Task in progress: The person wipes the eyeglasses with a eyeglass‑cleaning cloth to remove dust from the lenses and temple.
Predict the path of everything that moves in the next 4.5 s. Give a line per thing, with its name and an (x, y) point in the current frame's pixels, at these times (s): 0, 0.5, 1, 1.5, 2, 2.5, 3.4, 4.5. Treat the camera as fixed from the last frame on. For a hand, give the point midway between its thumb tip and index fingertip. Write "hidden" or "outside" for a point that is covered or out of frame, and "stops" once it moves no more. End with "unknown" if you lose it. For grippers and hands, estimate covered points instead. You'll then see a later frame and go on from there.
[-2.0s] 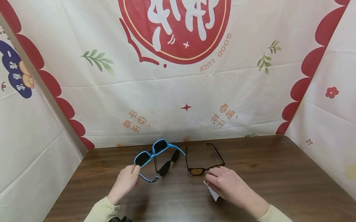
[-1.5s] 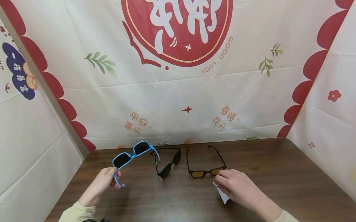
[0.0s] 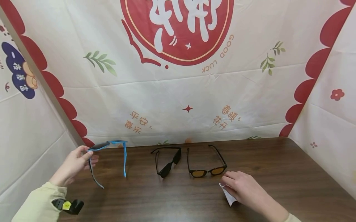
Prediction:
blue-framed sunglasses: (110, 144) (113, 150) (121, 156) (127, 164) (129, 169) stops
left hand: (99, 153) (107, 154) (124, 168) (129, 179) (131, 185) (129, 187) (161, 172) (166, 175)

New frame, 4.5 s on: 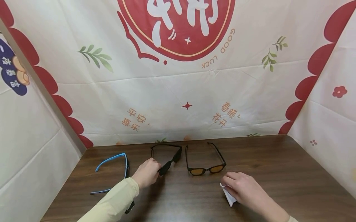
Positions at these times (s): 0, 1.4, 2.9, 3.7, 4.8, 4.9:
black sunglasses with dark lenses: (172, 161) (178, 151) (183, 151) (183, 149) stops
white cleaning cloth: (229, 196) (206, 177) (184, 160) (188, 162) stops
left hand: (164, 173) (172, 169) (180, 173) (179, 171) (176, 170) (176, 170)
right hand: (229, 187) (208, 165) (185, 164) (191, 163) (192, 169) (193, 164)

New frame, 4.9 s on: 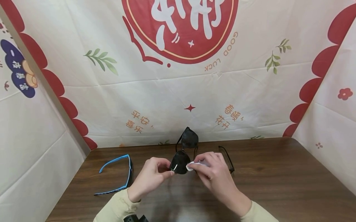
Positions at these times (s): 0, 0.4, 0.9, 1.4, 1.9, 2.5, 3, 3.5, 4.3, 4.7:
black sunglasses with dark lenses: (185, 150) (190, 153) (186, 149) (191, 151) (187, 148) (190, 151) (186, 148) (190, 151) (187, 152) (190, 155)
white cleaning cloth: (194, 166) (189, 156) (187, 168) (190, 155) (187, 168) (182, 163) (187, 169) (191, 157) (187, 170) (191, 165)
right hand: (197, 167) (196, 156) (194, 168) (195, 156) (191, 167) (187, 163) (194, 170) (196, 156) (191, 168) (194, 164)

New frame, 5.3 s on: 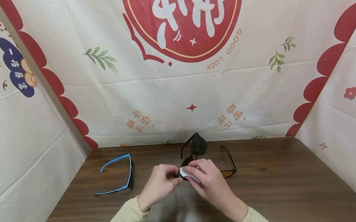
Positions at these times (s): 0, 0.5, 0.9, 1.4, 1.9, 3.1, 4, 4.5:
black sunglasses with dark lenses: (193, 157) (190, 156) (193, 161) (187, 162) (192, 172) (191, 172) (177, 165) (175, 165)
white cleaning cloth: (187, 173) (193, 176) (202, 168) (207, 168) (209, 162) (200, 171) (216, 172) (218, 173)
left hand: (188, 179) (186, 179) (187, 182) (182, 183) (183, 192) (183, 193) (171, 183) (169, 181)
right hand: (190, 173) (195, 175) (205, 167) (210, 167) (212, 158) (203, 169) (219, 166) (222, 166)

